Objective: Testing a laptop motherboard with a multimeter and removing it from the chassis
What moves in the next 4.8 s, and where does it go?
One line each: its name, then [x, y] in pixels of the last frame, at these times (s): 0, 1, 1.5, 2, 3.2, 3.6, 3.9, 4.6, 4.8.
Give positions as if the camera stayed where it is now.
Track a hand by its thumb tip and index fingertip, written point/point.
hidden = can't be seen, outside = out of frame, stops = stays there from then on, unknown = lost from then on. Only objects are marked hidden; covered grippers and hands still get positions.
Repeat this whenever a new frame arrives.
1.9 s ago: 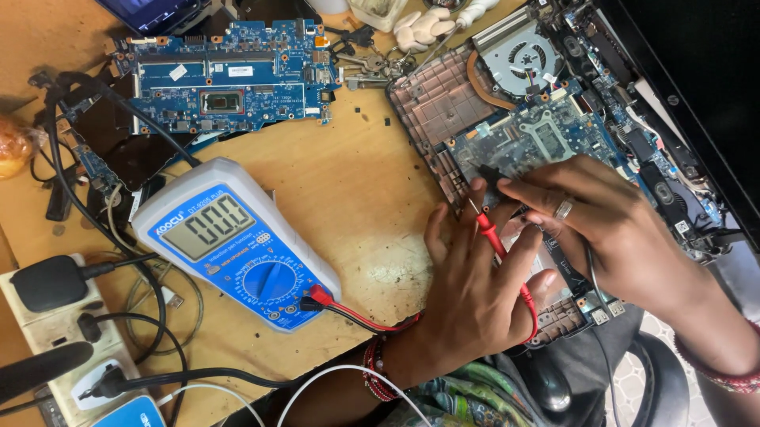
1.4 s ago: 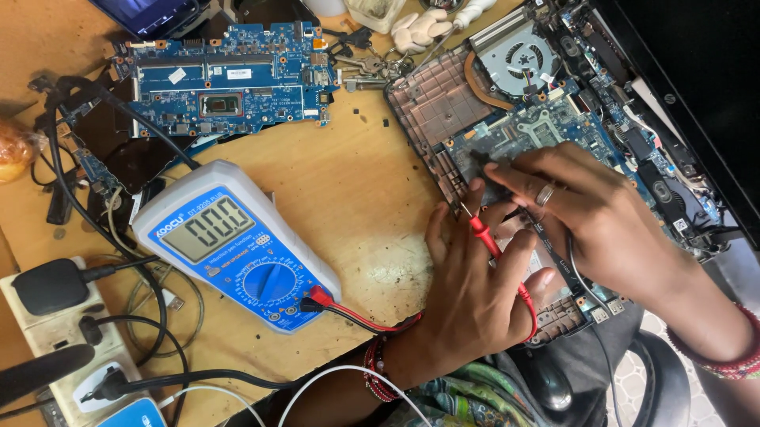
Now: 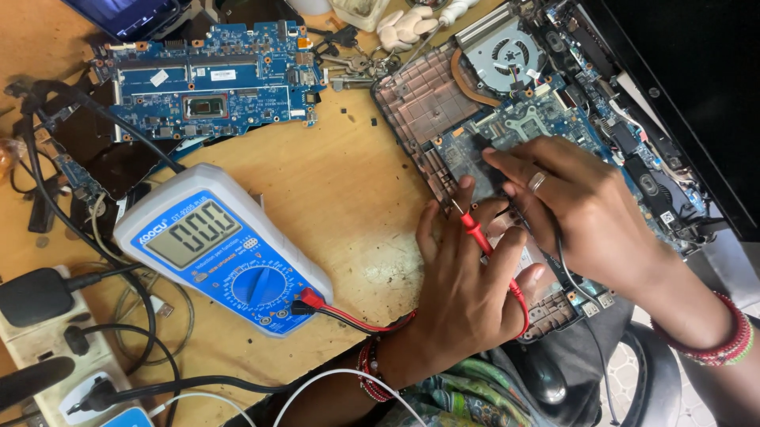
red multimeter probe: [477, 235] [478, 235] [477, 235] [475, 235] [462, 238] [461, 237] [461, 237] stops
black multimeter probe: [551, 222] [550, 220] [549, 219] [545, 218] [525, 210] [527, 209] [529, 209] [544, 198] [553, 192]
left hand: [538, 267]/[522, 233] [537, 267]/[522, 232] [537, 266]/[522, 232] [533, 270]/[520, 229] [517, 275]/[507, 233] [515, 275]/[505, 231] [515, 275]/[506, 230] [516, 271]/[505, 238] [524, 271]/[512, 235]
right hand: [513, 181]/[489, 153] [512, 181]/[490, 153] [515, 179]/[491, 153] [507, 185]/[484, 155] [491, 193]/[473, 154] [493, 194]/[475, 164] [493, 196]/[482, 179] [513, 177]/[500, 170] [525, 175]/[524, 163]

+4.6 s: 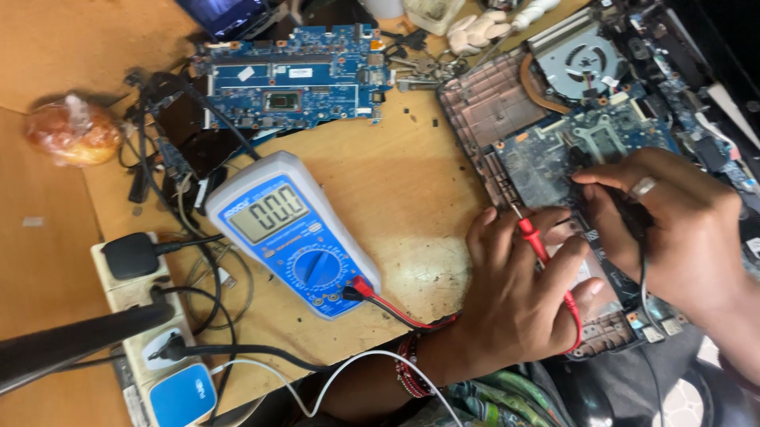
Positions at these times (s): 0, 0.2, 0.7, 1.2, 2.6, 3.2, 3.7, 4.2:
red multimeter probe: [534, 241] [540, 241] [546, 243] [549, 243] [550, 243] [549, 242] [547, 243] [543, 247]
black multimeter probe: [627, 209] [638, 203] [647, 199] [656, 192] [674, 189] [748, 207] outside [730, 126]
left hand: [595, 280]/[581, 245] [604, 280]/[589, 243] [611, 279]/[600, 246] [619, 283]/[601, 245] [618, 284]/[599, 244] [620, 281]/[598, 243] [617, 281]/[596, 244] [611, 293]/[594, 250]
right hand: [593, 184]/[579, 176] [607, 183]/[606, 170] [612, 172]/[618, 163] [617, 164]/[625, 156] [639, 158]/[636, 149] [700, 161]/[699, 163] [735, 145]/[742, 137] [657, 94]/[669, 96]

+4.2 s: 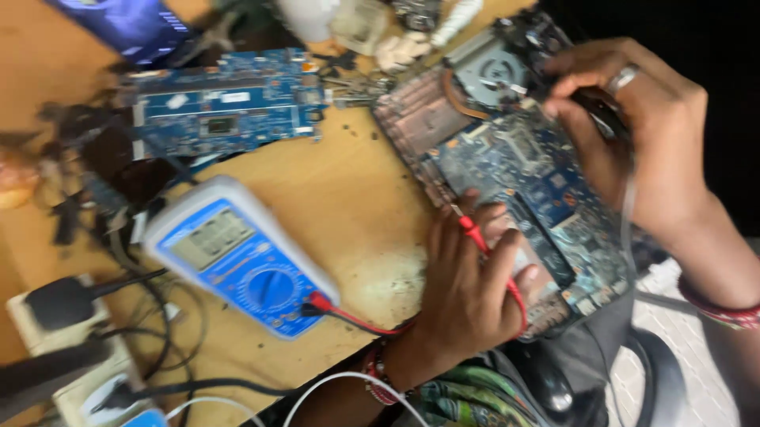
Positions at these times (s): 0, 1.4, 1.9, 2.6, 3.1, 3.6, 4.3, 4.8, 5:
black multimeter probe: [603, 115] [544, 125] [541, 130] [539, 129] [535, 130] [528, 130] [575, 149] [594, 227] [594, 228]
left hand: [534, 269]/[518, 233] [508, 278]/[497, 248] [508, 278]/[498, 247] [506, 279]/[496, 248] [506, 279]/[496, 247] [508, 279]/[498, 246] stops
right hand: [545, 93]/[555, 94] [514, 87]/[508, 88] [506, 87]/[507, 88] [505, 86]/[504, 87] [510, 88]/[500, 83] [514, 91]/[507, 80] [566, 101]/[531, 73] [532, 231]/[572, 139] [532, 232]/[573, 146]

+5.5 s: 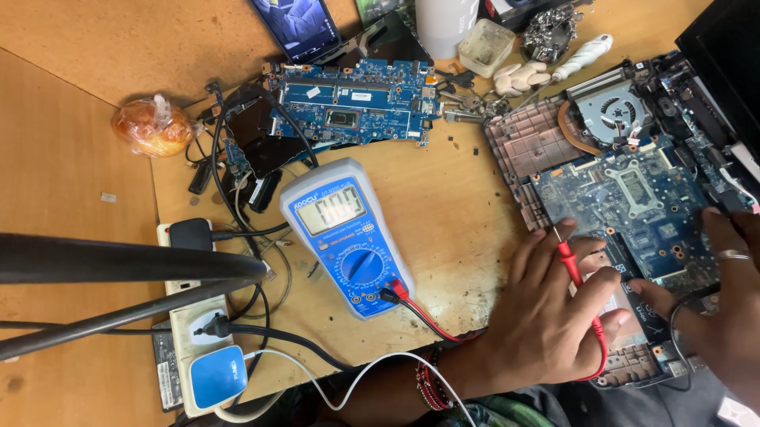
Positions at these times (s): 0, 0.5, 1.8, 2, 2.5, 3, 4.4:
red multimeter probe: [570, 263] [572, 262] [561, 262] [562, 263] [558, 265] [510, 257] [485, 272]
black multimeter probe: [710, 289] [712, 293] [733, 288] [738, 290] [749, 293] [729, 322] outside
blue laptop motherboard with attached cooling fan: [659, 234] [662, 231] [735, 226] [746, 229] [758, 227] [754, 246] [648, 242]
left hand: [623, 311]/[611, 282] [627, 311]/[613, 278] [634, 311]/[623, 276] [634, 311]/[623, 276] [633, 310]/[622, 277] [603, 303]/[528, 223] [507, 253]/[491, 216]
right hand: [639, 284]/[709, 209] [644, 277]/[707, 210] [665, 279]/[721, 214] [668, 278]/[726, 214] [669, 282]/[730, 220] [655, 305]/[707, 245] outside

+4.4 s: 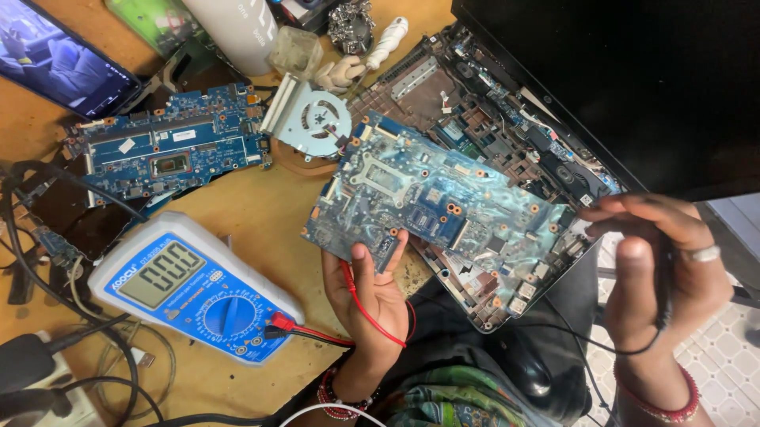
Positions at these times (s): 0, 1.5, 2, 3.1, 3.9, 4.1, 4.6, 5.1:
red multimeter probe: [348, 273] [341, 277] [340, 278] [338, 276] [341, 284] [353, 283] [398, 281] [390, 280]
black multimeter probe: [663, 273] [615, 263] [615, 264] [623, 277] [618, 291] [614, 290] [563, 313] [556, 308]
blue laptop motherboard with attached cooling fan: [439, 206] [442, 213] [439, 212] [440, 217] [441, 225] [443, 213] [412, 204] [400, 203]
left hand: [357, 249]/[339, 218] [353, 259]/[332, 226] [352, 259]/[330, 227] [352, 257]/[327, 224] [346, 263]/[331, 223] [364, 270]/[352, 227] [432, 274]/[414, 211] [420, 268]/[404, 217]
right hand: [632, 241]/[627, 211] [576, 266]/[540, 195] [566, 263]/[545, 207] [569, 277]/[552, 216] [547, 290]/[525, 243] [546, 286]/[525, 238] [497, 299]/[483, 243] [501, 289]/[503, 234]

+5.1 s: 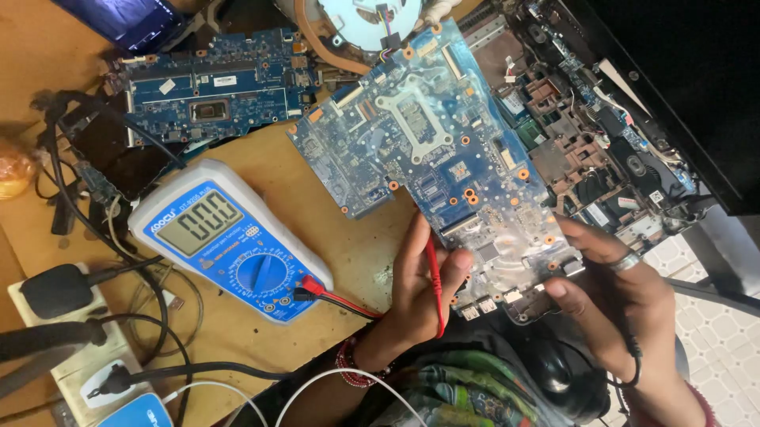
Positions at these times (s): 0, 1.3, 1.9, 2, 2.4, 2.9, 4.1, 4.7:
red multimeter probe: [432, 261] [449, 266] [446, 259] stops
black multimeter probe: [615, 314] [618, 285] [621, 284] [621, 282] [653, 277] [617, 327] [611, 335] [598, 317]
blue laptop motherboard with attached cooling fan: [452, 180] [488, 187] [480, 186] [477, 183] [473, 179] [469, 177] [470, 176] [475, 176]
left hand: [467, 253]/[454, 195] [479, 260]/[468, 202] [480, 255]/[477, 199] [479, 253]/[478, 200] [476, 250]/[466, 192] [473, 242]/[462, 182] [474, 248]/[458, 183] [470, 245]/[468, 186]
right hand: [553, 286]/[563, 227] [573, 250]/[575, 230] [574, 253]/[572, 227] [578, 254]/[573, 228] [676, 296]/[647, 245] [571, 313]/[607, 310] [541, 305]/[567, 308] [544, 305]/[570, 304]

